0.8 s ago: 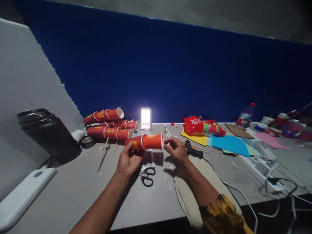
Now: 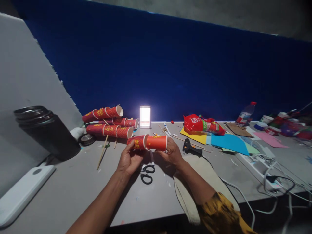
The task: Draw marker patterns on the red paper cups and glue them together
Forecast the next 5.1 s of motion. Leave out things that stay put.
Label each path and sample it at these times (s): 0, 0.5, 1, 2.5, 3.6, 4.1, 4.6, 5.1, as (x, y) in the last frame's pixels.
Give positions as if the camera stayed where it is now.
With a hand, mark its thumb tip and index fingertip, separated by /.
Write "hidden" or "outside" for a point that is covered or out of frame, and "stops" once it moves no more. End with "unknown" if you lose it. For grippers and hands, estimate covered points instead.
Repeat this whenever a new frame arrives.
red paper cup with gold print: (137, 143) (137, 144) (136, 143) (138, 143) (128, 138) stops
red paper cup with gold print: (156, 143) (156, 144) (156, 142) (168, 132) (134, 153) (127, 143) (131, 150) (136, 156)
white marker with blue tip: (152, 156) (152, 156) (152, 156) (152, 156) (152, 156) (147, 152) (136, 133) (146, 135)
left hand: (135, 141)/(136, 138) (135, 142)/(137, 138) (134, 141)/(137, 137) (133, 142)/(131, 138) (137, 151)/(142, 148) (124, 140)/(131, 136) unknown
right hand: (156, 149)/(153, 143) (157, 150)/(153, 144) (155, 151)/(154, 144) (175, 132)/(176, 139) (163, 132)/(164, 136) (149, 149)/(155, 149) (161, 134)/(157, 126) (152, 142)/(152, 142)

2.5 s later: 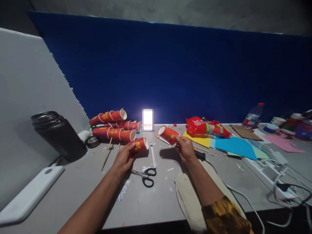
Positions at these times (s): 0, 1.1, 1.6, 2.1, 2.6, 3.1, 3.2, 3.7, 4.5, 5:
red paper cup with gold print: (139, 146) (128, 142) stops
red paper cup with gold print: (169, 135) (135, 157) (128, 146) (133, 153) (137, 159) (140, 162) stops
white marker with blue tip: (153, 156) (153, 156) (151, 156) (152, 139) (154, 141) (153, 144) stops
left hand: (135, 145)/(134, 141) (138, 154)/(143, 151) (126, 143)/(133, 139) unknown
right hand: (176, 135)/(177, 142) (164, 135)/(165, 139) (151, 152)/(157, 152) (161, 138)/(158, 130) (153, 145)/(152, 145) (150, 148)/(149, 148) stops

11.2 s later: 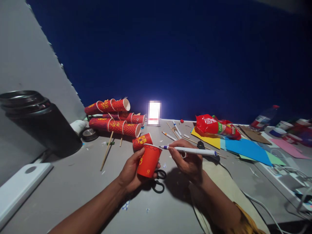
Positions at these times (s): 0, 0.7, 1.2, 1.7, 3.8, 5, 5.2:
right hand: (171, 149)/(169, 150) (167, 151)/(165, 154) (167, 151)/(166, 155) (171, 149)/(169, 151) (177, 145)/(176, 145) (171, 148)/(170, 149) (171, 148)/(171, 150)

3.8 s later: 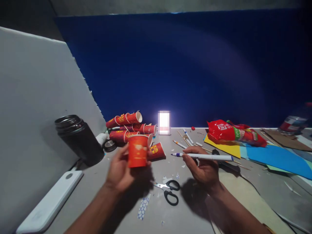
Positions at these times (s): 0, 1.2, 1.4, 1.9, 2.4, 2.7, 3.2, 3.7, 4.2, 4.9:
right hand: (185, 154)/(184, 154) (180, 157)/(180, 159) (180, 158)/(180, 160) (183, 155)/(182, 157) (181, 157)/(180, 160) stops

